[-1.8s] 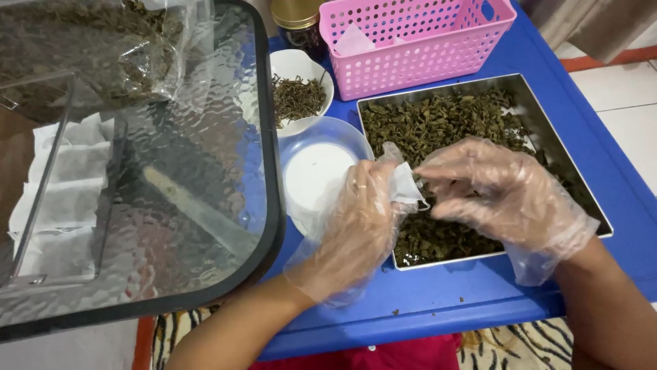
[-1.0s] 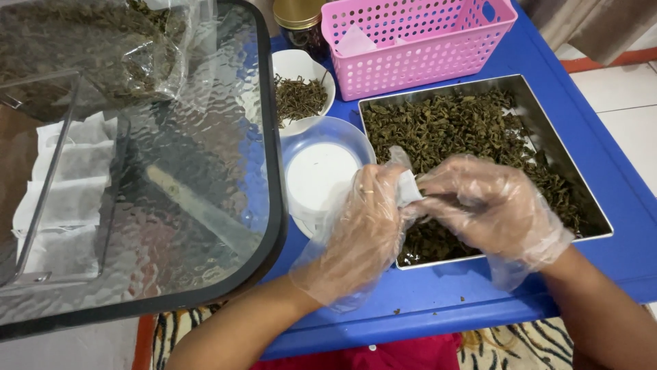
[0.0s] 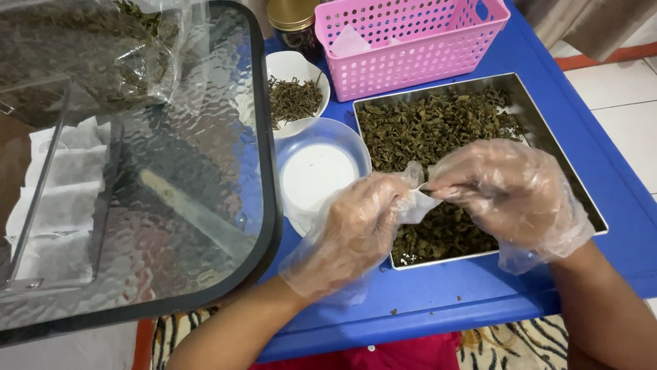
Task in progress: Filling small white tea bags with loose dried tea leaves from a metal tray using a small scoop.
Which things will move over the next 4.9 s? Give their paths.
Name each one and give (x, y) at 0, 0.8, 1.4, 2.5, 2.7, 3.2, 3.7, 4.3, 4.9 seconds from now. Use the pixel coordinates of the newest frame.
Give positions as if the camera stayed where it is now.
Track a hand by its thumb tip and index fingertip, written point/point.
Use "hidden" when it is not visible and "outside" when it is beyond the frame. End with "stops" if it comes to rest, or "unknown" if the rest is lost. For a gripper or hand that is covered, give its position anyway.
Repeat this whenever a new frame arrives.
small white tea bag: (417, 205) (417, 206) (415, 200) (411, 175) (409, 186) (412, 185) (412, 183) (413, 189) (422, 207)
pinch of dried tea leaves: hidden hidden hidden hidden hidden hidden hidden (439, 169) (444, 208)
left hand: (398, 198)/(409, 188) (378, 178)/(405, 189) (406, 196)/(410, 194) (409, 187)/(403, 157) (415, 203)/(401, 157) (397, 199)/(404, 162) (396, 199)/(403, 171) (401, 201)/(406, 164) (398, 206)/(403, 201)
right hand: (457, 196)/(436, 184) (436, 189)/(431, 188) (426, 217)/(417, 203) (430, 194)/(423, 176) (419, 212)/(417, 180) (469, 168)/(463, 152) (431, 200)/(433, 194) (449, 176)/(442, 169) (453, 215)/(446, 203)

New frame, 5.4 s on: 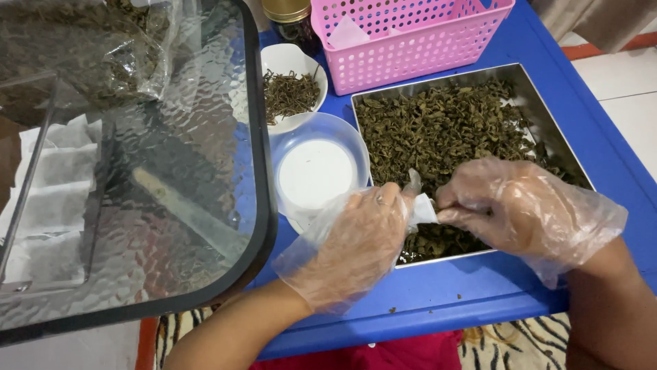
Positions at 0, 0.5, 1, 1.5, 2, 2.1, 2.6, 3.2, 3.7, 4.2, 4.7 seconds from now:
small white tea bag: (422, 211) (414, 197) (422, 198) (432, 196) (407, 199) (409, 204) (408, 208) (415, 179) (414, 181) (416, 192) (415, 195)
left hand: (393, 211)/(403, 201) (402, 217)/(409, 179) (415, 204)/(416, 182) (408, 198)/(410, 186) (396, 196)/(399, 194) (399, 198)/(403, 197) (401, 193)/(398, 194) (408, 199)/(412, 174) (408, 203)/(413, 185) (411, 201)/(415, 192) (402, 194)/(409, 188)
right hand: (445, 213)/(440, 203) (438, 204)/(422, 194) (480, 191)/(435, 178) (464, 181)/(451, 176) (423, 227)/(411, 178) (425, 217)/(411, 175) (416, 220)/(411, 160) (462, 185)/(448, 119) (449, 176)/(444, 125) (445, 186)/(441, 136) (441, 184)/(435, 139)

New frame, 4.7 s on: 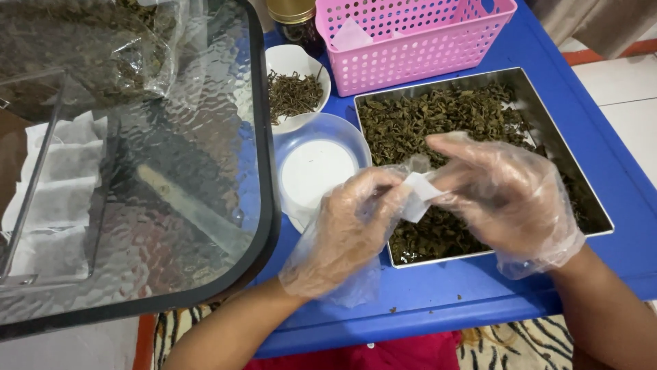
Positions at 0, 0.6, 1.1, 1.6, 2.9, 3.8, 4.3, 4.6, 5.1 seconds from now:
small white tea bag: (418, 195) (414, 184) (403, 173) (410, 177) (417, 189) (410, 189) (410, 218) (401, 217) (408, 212)
left hand: (405, 193)/(411, 188) (413, 203)/(419, 183) (392, 190)/(405, 162) (396, 195)/(407, 165) (381, 210)/(399, 197) (415, 207)/(419, 178) (400, 195)/(403, 198) (394, 194)/(396, 199) (395, 192)/(394, 194)
right hand: (443, 185)/(438, 140) (430, 198)/(443, 137) (480, 185)/(455, 162) (464, 171)/(437, 184) (434, 194)/(431, 184) (438, 183)/(434, 190) (425, 198)/(432, 189) (409, 212)/(416, 204) (419, 203)/(435, 188)

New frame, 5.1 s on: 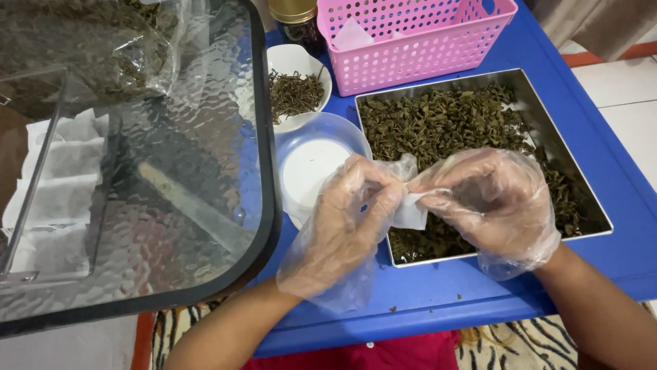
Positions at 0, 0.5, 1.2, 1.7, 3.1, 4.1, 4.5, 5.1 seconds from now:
small white tea bag: (410, 211) (411, 214) (409, 206) (404, 207) (407, 205) hidden hidden (298, 185)
left hand: (397, 190)/(396, 193) (397, 195)/(397, 201) (394, 188)/(390, 195) (394, 189)/(395, 195) (405, 223)/(418, 223) (185, 202)/(221, 187) (196, 199)/(221, 178) (206, 182)/(235, 163)
right hand: (421, 201)/(437, 187) (426, 203)/(426, 165) (431, 192)/(441, 142) (417, 199)/(409, 153) (430, 197)/(426, 189) (334, 126)/(333, 140) (421, 97)/(412, 90) (496, 82)/(482, 79)

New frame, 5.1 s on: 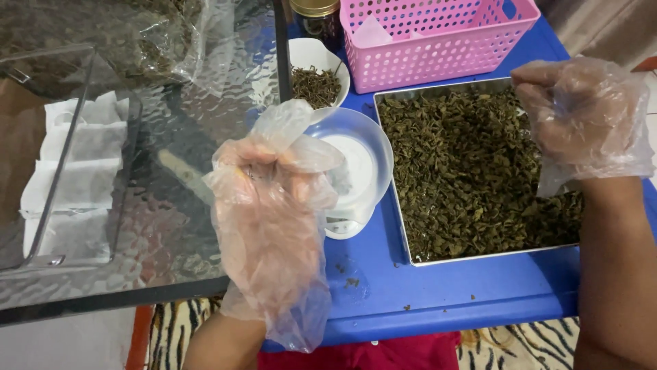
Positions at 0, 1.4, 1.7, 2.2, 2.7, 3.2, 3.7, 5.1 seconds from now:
small white tea bag: (340, 180) hidden hidden (403, 195) (430, 186) (423, 200) (427, 185) (428, 184)
left hand: (248, 173)/(277, 154) (263, 178)/(287, 160) (263, 183)/(286, 166) (406, 208)/(390, 144) (407, 215)/(411, 176) (427, 219)/(436, 202) (421, 206)/(439, 183) (402, 192)/(409, 177)
right hand: (527, 86)/(512, 83) (333, 187)/(344, 157) (356, 178)/(342, 164) (442, 168)/(436, 171) (449, 182)/(442, 183) (457, 190)/(444, 179) (453, 178)/(442, 177) (422, 201)/(414, 182)

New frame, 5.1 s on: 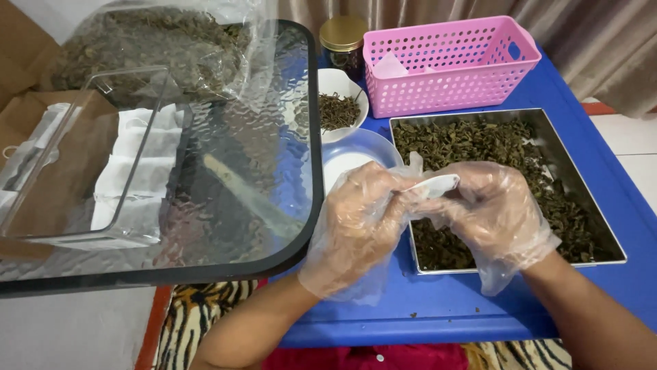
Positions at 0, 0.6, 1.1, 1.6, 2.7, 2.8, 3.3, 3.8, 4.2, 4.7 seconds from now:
small white tea bag: (431, 189) (429, 193) (422, 191) (414, 181) (190, 66) (120, 65) (143, 107) stops
left hand: (409, 194)/(415, 182) (407, 191)/(411, 191) (406, 185)/(400, 188) (397, 178)/(391, 186) (429, 207)/(407, 170) (424, 205)/(403, 161) (382, 193)/(384, 197) (428, 200)/(403, 154) (333, 168)/(349, 148) (339, 169)/(351, 150)
right hand: (426, 205)/(420, 190) (410, 218)/(416, 199) (437, 182)/(439, 172) (417, 201)/(429, 195) (213, 67)/(225, 76) (145, 68)/(164, 78) (135, 62)/(141, 70) outside (441, 41)/(453, 41) (445, 65)/(453, 62)

